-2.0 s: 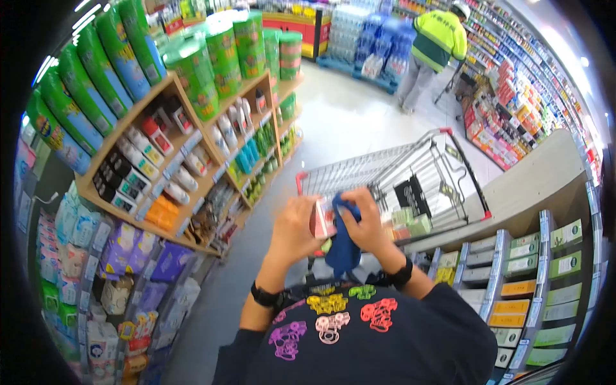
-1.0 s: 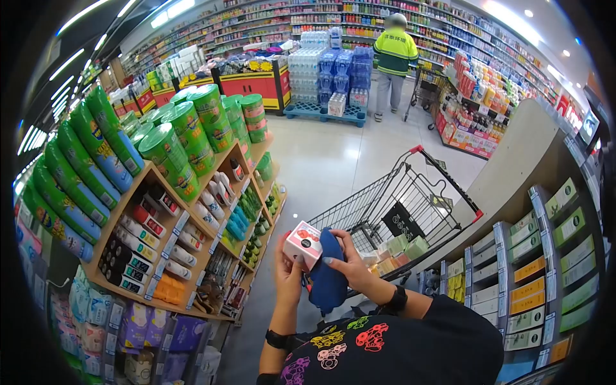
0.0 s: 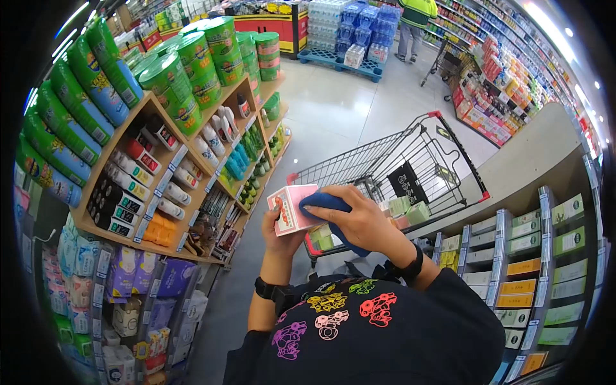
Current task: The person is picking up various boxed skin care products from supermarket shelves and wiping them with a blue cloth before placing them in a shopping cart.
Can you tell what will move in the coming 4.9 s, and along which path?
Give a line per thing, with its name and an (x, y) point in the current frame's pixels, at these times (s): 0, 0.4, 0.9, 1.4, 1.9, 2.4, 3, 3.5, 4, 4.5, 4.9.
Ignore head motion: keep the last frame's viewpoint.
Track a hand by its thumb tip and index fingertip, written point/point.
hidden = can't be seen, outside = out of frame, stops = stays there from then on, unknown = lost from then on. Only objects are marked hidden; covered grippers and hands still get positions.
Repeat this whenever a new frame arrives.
small pink and white cream box: (295, 209) (298, 214) (307, 226) (331, 240) (343, 196) (373, 155) (387, 155) (362, 180) (334, 209) (381, 253) (442, 340)
blue cloth: (329, 210) (324, 213) (351, 209) (344, 215) (368, 213) (363, 197) (364, 189) (375, 219) (349, 228) (356, 223) (356, 223)
left hand: (272, 206)/(299, 187) (277, 211)/(299, 191) (297, 235)/(301, 189) (325, 247)/(332, 192) (319, 192)/(342, 175) (359, 147)/(380, 138) (374, 149)/(391, 141) (350, 176)/(362, 169) (322, 203)/(343, 197) (371, 234)/(391, 237) (445, 320)/(446, 329)
right hand: (334, 221)/(312, 206) (336, 226)/(310, 211) (360, 215)/(343, 198) (366, 224)/(345, 216) (384, 191)/(375, 172) (402, 173)/(398, 149) (411, 180)/(408, 159) (398, 194)/(397, 177) (369, 230)/(362, 223) (388, 280)/(412, 248) (429, 352)/(466, 338)

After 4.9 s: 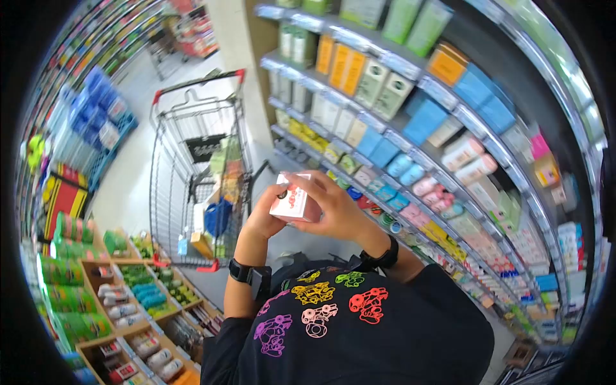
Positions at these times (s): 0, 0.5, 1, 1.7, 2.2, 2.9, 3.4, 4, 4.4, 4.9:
small pink and white cream box: (295, 198) (421, 236) (466, 250) (494, 260) (494, 275) (490, 278) (487, 286) (481, 281) (489, 281) (478, 278)
left hand: (278, 185)/(298, 183) (410, 226)/(408, 226) unknown
right hand: (296, 222)/(290, 174) (446, 235)/(433, 215) (480, 255)/(469, 239) (501, 272)/(498, 254) (491, 285)/(508, 258) (484, 299)/(517, 279) (477, 299)/(510, 274) (475, 295)/(503, 275) (477, 288)/(508, 279) (473, 287)/(508, 280)

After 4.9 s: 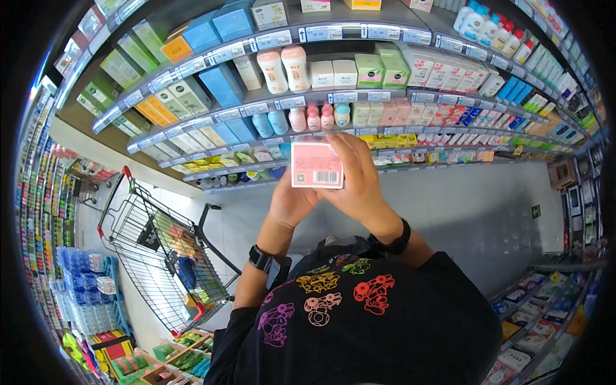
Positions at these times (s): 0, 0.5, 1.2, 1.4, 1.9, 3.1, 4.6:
small pink and white cream box: (317, 164) (293, 165) (222, 145) (215, 148) (214, 171) (264, 148) (448, 5)
left hand: (289, 164)/(316, 150) (276, 172)/(299, 160) (209, 147)/(234, 136) (203, 146)/(226, 139) (203, 149)/(226, 143) (254, 154)/(259, 129) (445, 16)/outside
right hand: (315, 178)/(330, 134) (289, 177)/(299, 134) (217, 156)/(209, 116) (209, 160)/(199, 127) (208, 183)/(197, 152) (269, 157)/(282, 133) (453, 18)/(459, 0)

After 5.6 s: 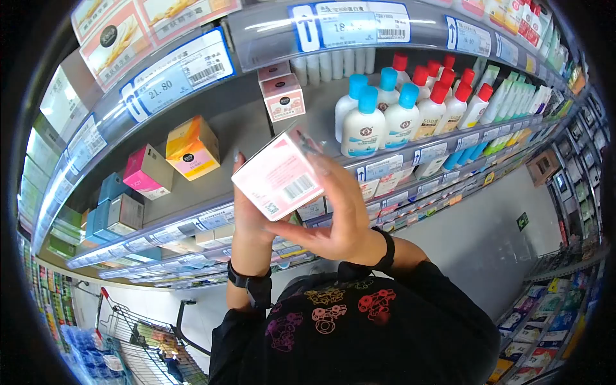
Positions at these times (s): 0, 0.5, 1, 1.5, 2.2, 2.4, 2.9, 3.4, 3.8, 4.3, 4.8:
small pink and white cream box: (279, 176) (296, 218) (287, 244) (271, 207) (246, 143) (244, 146) (243, 148) (239, 142) stops
left hand: (234, 157)/(280, 142) (239, 214)/(277, 191) (236, 241)/(275, 214) (258, 245)/(235, 199) (229, 181)/(213, 146) (229, 170)/(214, 143) (232, 168)/(214, 146) (230, 166)/(222, 164) (229, 169)/(226, 160) (206, 298)/(189, 286) (207, 382)/(207, 381)
right hand: (272, 225)/(316, 162) (305, 268)/(341, 219) (301, 291)/(321, 245) (307, 224)/(298, 180) (252, 165)/(264, 111) (254, 169)/(260, 116) (251, 166)/(253, 126) (262, 159)/(257, 150) (264, 158)/(252, 148) (258, 243)/(248, 234) (217, 371)/(212, 369)

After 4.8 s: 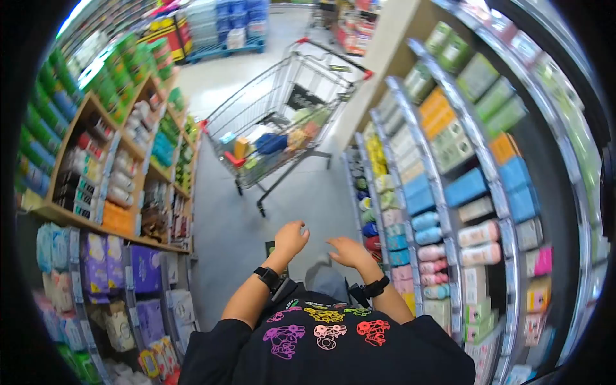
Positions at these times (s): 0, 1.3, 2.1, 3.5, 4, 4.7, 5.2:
blue cloth: (270, 143) (270, 143) (263, 134) (305, 66) (285, 94) (280, 79) (276, 82)
long yellow-orange box: (241, 148) (229, 127) (219, 92) (276, 35) (265, 35) (269, 48) (283, 34)
left hand: (306, 231)/(302, 226) (229, 140)/(237, 152) (226, 108)/(235, 112) (279, 76)/(275, 64) (273, 76)/(267, 60) (269, 69)/(271, 71) (274, 52)/(277, 47)
right hand: (330, 253)/(328, 243) (235, 145)/(243, 138) (258, 122)/(264, 114) (307, 49)/(309, 36) (288, 81)/(283, 74) (277, 83)/(280, 62) (290, 70)/(284, 65)

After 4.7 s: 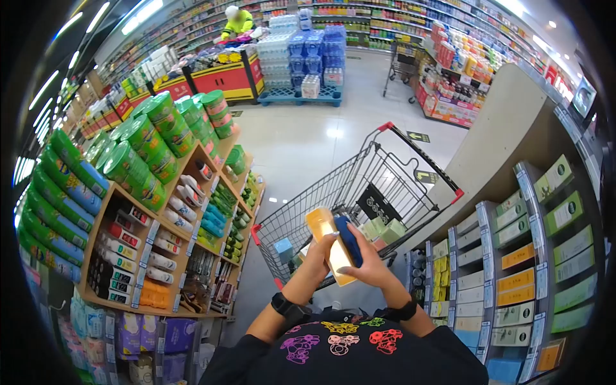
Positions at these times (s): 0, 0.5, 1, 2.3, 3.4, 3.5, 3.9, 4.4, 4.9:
blue cloth: (348, 241) (343, 245) (336, 253) (296, 219) (280, 230) (286, 232) (287, 250) (281, 254) (280, 251)
long yellow-orange box: (331, 245) (363, 245) (356, 256) (288, 237) (283, 221) (287, 221) (301, 232) (283, 261) (284, 266)
left hand: (333, 234)/(338, 227) (340, 241)/(347, 219) (302, 371)/(302, 287) (285, 214)/(300, 220) (255, 217)/(275, 211) (263, 211)/(281, 216) (268, 226)/(282, 232) (272, 239)/(280, 241) (263, 261)/(268, 246)
right hand: (341, 268)/(351, 225) (360, 264)/(356, 234) (354, 276)/(349, 243) (274, 237)/(300, 221) (270, 223)/(295, 208) (273, 222)/(298, 210) (283, 231)/(311, 228) (278, 262)/(285, 253) (276, 264)/(290, 257)

